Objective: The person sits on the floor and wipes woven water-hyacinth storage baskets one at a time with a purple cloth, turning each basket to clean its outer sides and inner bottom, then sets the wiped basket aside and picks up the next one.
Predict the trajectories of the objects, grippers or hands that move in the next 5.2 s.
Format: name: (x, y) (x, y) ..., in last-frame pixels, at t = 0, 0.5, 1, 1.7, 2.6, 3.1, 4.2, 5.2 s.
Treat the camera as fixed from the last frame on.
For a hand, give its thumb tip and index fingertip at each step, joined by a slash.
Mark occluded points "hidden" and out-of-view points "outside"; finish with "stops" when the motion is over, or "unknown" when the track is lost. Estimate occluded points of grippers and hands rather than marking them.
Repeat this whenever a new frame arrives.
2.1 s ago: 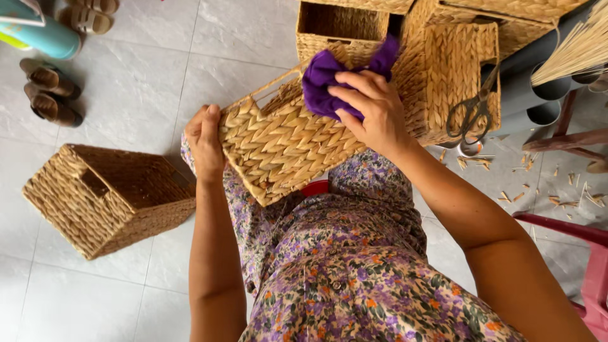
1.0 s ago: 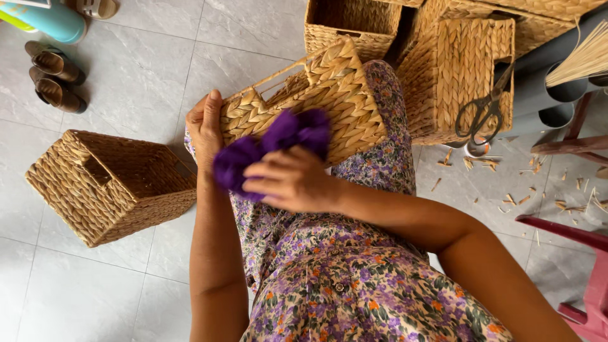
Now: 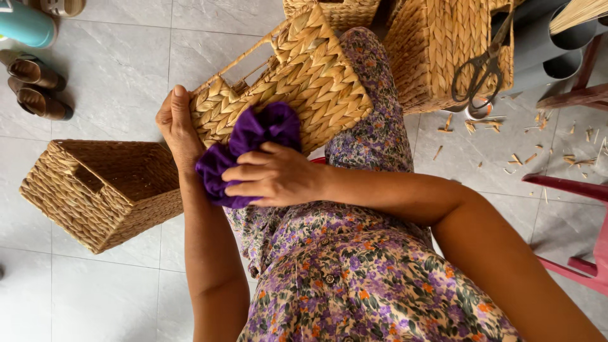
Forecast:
woven water-hyacinth basket: (282, 93) (278, 103) (283, 89) (298, 75) (289, 55) (286, 57) (289, 98) (276, 85)
purple cloth: (249, 152) (317, 68) (284, 52) (255, 119) (262, 97) (318, 26) (393, 19) outside
left hand: (175, 87)/(193, 114) (187, 83)/(202, 110) (184, 70)/(200, 97) (190, 59)/(209, 81) (169, 35)/(193, 65) (173, 7)/(199, 28) outside (12, 63)/(84, 82)
right hand: (252, 202)/(229, 191) (298, 106)/(295, 96) (270, 95)/(261, 81) (260, 178)/(241, 160) (265, 156)/(243, 137) (281, 78)/(276, 59) (403, 6)/outside outside

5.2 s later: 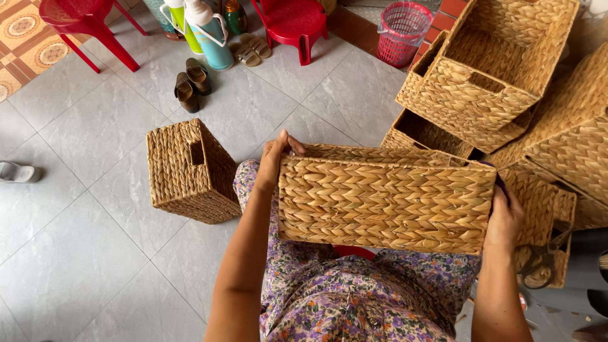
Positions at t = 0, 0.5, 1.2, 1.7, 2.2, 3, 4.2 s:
woven water-hyacinth basket: (385, 201) (388, 193) (368, 191) (364, 179) (350, 177) (348, 173) (344, 168)
purple cloth: (503, 193) (402, 160) (439, 157) (312, 167) (364, 175) (398, 180) (275, 175)
left hand: (286, 133)/(300, 152) (303, 132)/(307, 147) (289, 129)/(290, 143) (278, 126)/(278, 140) (274, 119)/(277, 130) (271, 115)/(274, 130) (270, 110)/(274, 125)
right hand: (502, 187)/(498, 179) (386, 179)/(392, 165) (408, 173)/(418, 155) (289, 208)/(286, 182) (334, 198)/(327, 194) (367, 204)/(372, 191) (268, 215)/(257, 191)

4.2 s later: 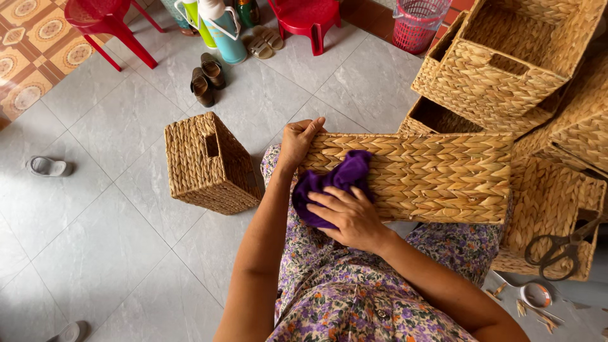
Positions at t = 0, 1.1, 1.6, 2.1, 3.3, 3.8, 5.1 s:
woven water-hyacinth basket: (404, 178) (402, 172) (384, 171) (379, 167) (370, 176) (363, 171) (375, 162)
purple cloth: (331, 187) (340, 177) (417, 176) (355, 160) (405, 178) (422, 174) (495, 192)
left hand: (322, 118)/(325, 133) (312, 115)/(315, 130) (298, 117)/(295, 137) (289, 108)/(291, 124) (282, 111)/(284, 129) (280, 110)/(280, 129) unknown
right hand: (324, 229)/(314, 205) (337, 220)/(328, 195) (382, 204)/(384, 188) (348, 197)/(342, 179) (367, 204)/(368, 199) (397, 200)/(401, 187) (514, 183)/(512, 177)

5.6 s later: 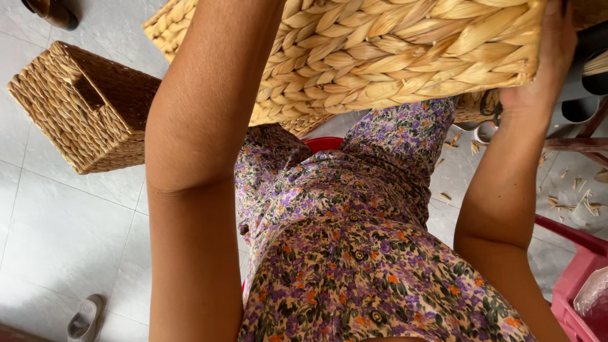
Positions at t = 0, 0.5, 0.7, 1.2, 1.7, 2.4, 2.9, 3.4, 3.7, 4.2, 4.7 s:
woven water-hyacinth basket: (361, 52) (384, 45) (416, 56) (353, 74) (356, 64) (351, 50) (357, 54) (358, 38) (360, 41) (354, 30) (349, 40)
purple cloth: (530, 38) (571, 25) (542, 21) (472, 10) (279, 81) (274, 91) (419, 20) (318, 53) outside (291, 68) (401, 14)
right hand: (551, 8)/outside outside (586, 8)/outside (472, 15)/(470, 2) (284, 140)/(268, 111) (279, 157)/(265, 132) (392, 68)/(398, 49) (322, 113)/(315, 87) (402, 44)/(413, 17) (295, 129)/(280, 102) (357, 71)/(360, 50)

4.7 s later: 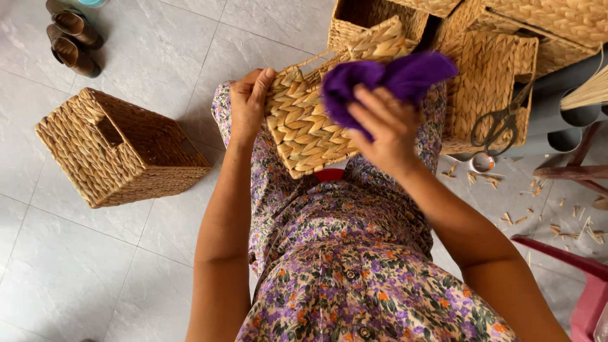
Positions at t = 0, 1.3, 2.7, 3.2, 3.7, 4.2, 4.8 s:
woven water-hyacinth basket: (342, 100) (354, 92) (343, 95) (348, 95) (339, 93) (350, 97) (328, 108)
purple cloth: (380, 84) (333, 92) (319, 104) (371, 68) (288, 115) (419, 55) (439, 79)
left hand: (271, 69)/(275, 87) (273, 70)/(282, 83) (257, 69)/(269, 82) (266, 67)/(280, 80) (252, 66)/(267, 78) (280, 64)/(285, 73) (323, 46)/(311, 53)
right hand: (349, 124)/(350, 108) (328, 133)/(324, 116) (296, 158)/(292, 139) (364, 111)/(367, 87) (276, 176)/(265, 152) (406, 94)/(412, 76) (448, 84)/(449, 67)

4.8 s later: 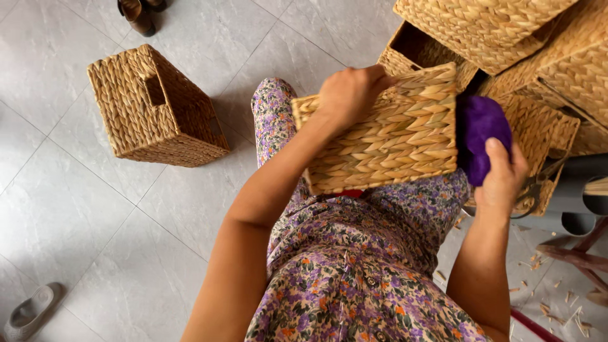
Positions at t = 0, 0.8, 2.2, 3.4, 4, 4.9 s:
woven water-hyacinth basket: (380, 133) (398, 95) (377, 87) (391, 76) (394, 75) (392, 79)
purple cloth: (485, 136) (526, 134) (527, 48) (427, 117) (405, 132) (401, 100)
left hand: (395, 80)/(380, 81) (263, 64)/(257, 42) (255, 10)/outside outside outside outside
right hand: (492, 142)/(496, 128) (550, 109)/(545, 95) (491, 78)/(505, 38) (383, 151)/(383, 131) (378, 168)/(373, 152) (365, 143)/(372, 124)

